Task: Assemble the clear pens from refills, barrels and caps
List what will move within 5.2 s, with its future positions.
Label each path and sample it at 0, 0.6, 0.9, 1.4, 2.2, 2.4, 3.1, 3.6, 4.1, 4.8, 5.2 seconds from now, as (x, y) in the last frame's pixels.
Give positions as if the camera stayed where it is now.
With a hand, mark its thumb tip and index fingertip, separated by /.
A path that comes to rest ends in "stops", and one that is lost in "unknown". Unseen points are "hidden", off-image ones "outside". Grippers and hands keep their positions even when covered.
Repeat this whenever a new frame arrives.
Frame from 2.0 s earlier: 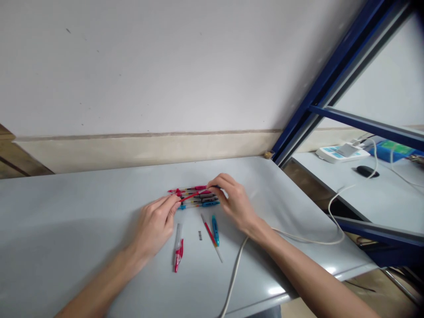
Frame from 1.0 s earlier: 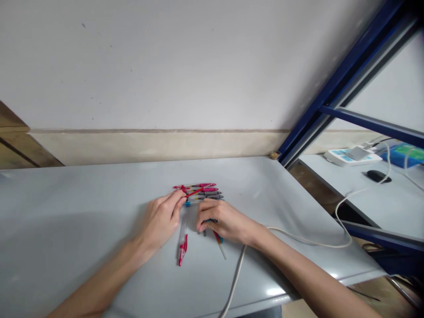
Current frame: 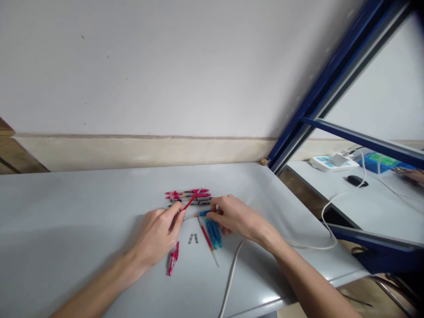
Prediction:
clear pen barrel with blue end: (173, 217) (174, 217) (181, 216) (171, 252) (164, 246) stops
red ink refill: (188, 204) (187, 203) (206, 196) (208, 225) (206, 245) stops
assembled clear and blue pen: (196, 216) (194, 214) (194, 214) (194, 214) (194, 214) (193, 212) (189, 209) stops
left hand: (183, 211)/(180, 221) (184, 211)/(182, 218) (186, 215)/(186, 211) (180, 216)/(181, 214) (184, 219)/(181, 216) (184, 234)/(181, 230) (183, 225)/(179, 225) (179, 213)/(175, 222) (157, 200)/(159, 201) (155, 205)/(162, 199) (156, 204)/(163, 199)
right hand: (209, 214)/(218, 222) (200, 200)/(201, 208) (214, 180)/(212, 191) (198, 197)/(209, 211) (200, 218)/(208, 227) (201, 217)/(208, 229) (201, 209)/(211, 221) (209, 205)/(196, 202) (214, 203)/(202, 206) (231, 189)/(221, 187) (229, 189)/(220, 187)

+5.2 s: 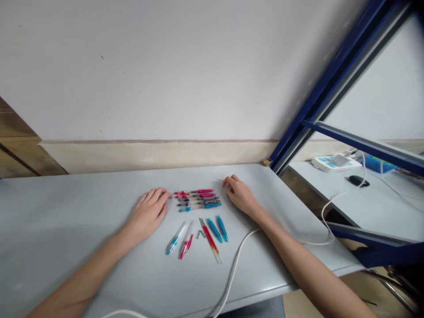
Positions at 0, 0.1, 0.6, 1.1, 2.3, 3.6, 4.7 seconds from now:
clear pen barrel with blue end: (176, 238) (176, 238) (176, 238) (176, 238) (176, 238) (176, 238) (179, 229)
red ink refill: (211, 240) (211, 240) (211, 240) (211, 240) (211, 240) (211, 240) (205, 225)
left hand: (166, 204)/(173, 199) (166, 204)/(172, 200) (166, 204)/(172, 199) (167, 206)/(170, 195) (163, 204)/(168, 202) (174, 212)/(170, 219) (181, 228)/(176, 233)
right hand: (233, 189)/(224, 187) (233, 189)/(224, 187) (230, 188)/(224, 187) (228, 188)/(221, 185) (229, 189)/(225, 191) (211, 208)/(208, 209) (212, 239)/(212, 246)

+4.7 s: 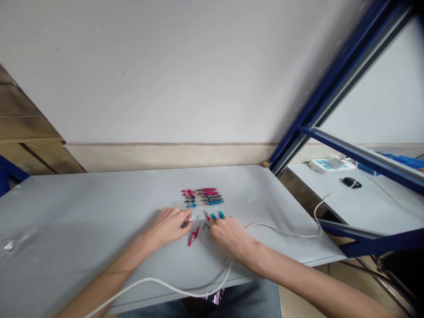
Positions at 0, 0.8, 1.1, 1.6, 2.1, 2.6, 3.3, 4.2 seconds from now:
clear pen barrel with blue end: (189, 221) hidden hidden (201, 200) (200, 201) (197, 200) (196, 198) (195, 195)
red ink refill: (209, 219) (209, 180) (213, 180) (214, 185) (213, 187) (206, 193) (201, 195) (199, 193)
left hand: (189, 221)/(185, 225) (196, 190)/(201, 188) (203, 201)/(205, 199) (201, 201)/(202, 202) (202, 201)/(201, 201) (201, 201)/(202, 200) (191, 198)/(199, 199) (192, 196)/(195, 199)
right hand: (216, 231)/(215, 237) (210, 181)/(206, 181) (213, 183)/(212, 184) (215, 184)/(215, 186) (214, 184)/(213, 188) (208, 189)/(207, 190) (205, 192)/(206, 198) (205, 203)/(208, 201)

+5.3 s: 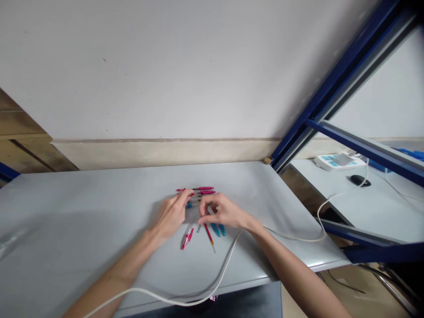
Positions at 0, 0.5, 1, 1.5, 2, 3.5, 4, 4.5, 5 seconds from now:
clear pen barrel with blue end: (188, 198) (190, 198) (175, 210) (169, 210) (173, 211) (184, 201) (183, 201) (180, 203) (184, 198)
red ink refill: (192, 195) (195, 195) (196, 208) hidden hidden hidden hidden hidden hidden
blue pen cap: (221, 228) (221, 228) (221, 228) (221, 228) (229, 181) (203, 191) (201, 192) (198, 194) (196, 196)
small metal spring: (202, 222) (202, 193) hidden hidden hidden hidden hidden hidden hidden
left hand: (186, 198)/(194, 195) (186, 201)/(196, 197) (200, 208)/(197, 209) (196, 204)/(199, 204) (195, 204)/(197, 208) (189, 200)/(191, 203) (189, 199)/(192, 200) (197, 212)/(205, 191) (186, 197)/(192, 189)
right hand: (199, 221)/(204, 216) (204, 193)/(207, 190) (196, 204)/(198, 203) (223, 231)/(214, 206) (233, 173)/(224, 184) (211, 183)/(203, 189) (208, 186)/(202, 189) (198, 200)/(197, 208) (203, 195)/(200, 197)

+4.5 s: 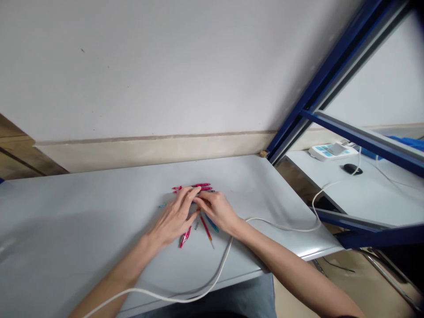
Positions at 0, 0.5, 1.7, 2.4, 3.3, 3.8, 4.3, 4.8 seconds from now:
clear pen barrel with blue end: (176, 202) (181, 197) (184, 194) (184, 194) (187, 195) (186, 202) (187, 204) (190, 204)
blue pen cap: (194, 192) (193, 194) (201, 186) (200, 187) (203, 193) (205, 197) (209, 202) (209, 202)
left hand: (194, 210)/(201, 188) (182, 196)/(187, 187) (185, 194)/(185, 197) (185, 194)/(186, 197) (184, 195)/(186, 195) (189, 202)/(192, 200) (189, 205)/(190, 206) (189, 208)/(184, 217)
right hand: (194, 198)/(194, 206) (199, 193)/(196, 195) (206, 181)/(205, 187) (206, 181)/(211, 194) (206, 183)/(213, 197) (208, 196)/(211, 196) (214, 204)/(213, 201) (205, 210)/(206, 211)

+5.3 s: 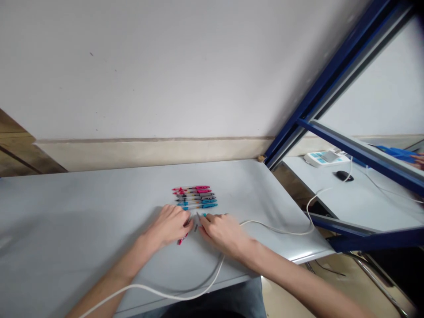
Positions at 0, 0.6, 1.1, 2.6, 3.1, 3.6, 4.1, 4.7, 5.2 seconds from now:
clear pen barrel with red end: (185, 233) (186, 214) (184, 210) (187, 210) (188, 206) (188, 207) (185, 205) (187, 210) (178, 207)
red ink refill: (201, 221) (197, 218) hidden (208, 187) (204, 185) (203, 187) (196, 197) (196, 202) (182, 192)
left hand: (191, 217)/(182, 227) (189, 211)/(181, 219) (187, 206)/(184, 211) (191, 199)/(189, 199) (197, 205)/(197, 204) (194, 202)/(195, 201) (194, 201)/(196, 202) (197, 204)/(195, 210) (184, 192)/(185, 200)
right hand: (202, 226)/(206, 228) (204, 224)/(205, 228) (202, 221)/(203, 224) (207, 181)/(203, 185) (208, 180)/(210, 182) (205, 183)/(206, 184) (201, 188)/(200, 192) (199, 193)/(207, 200) (194, 207)/(203, 214)

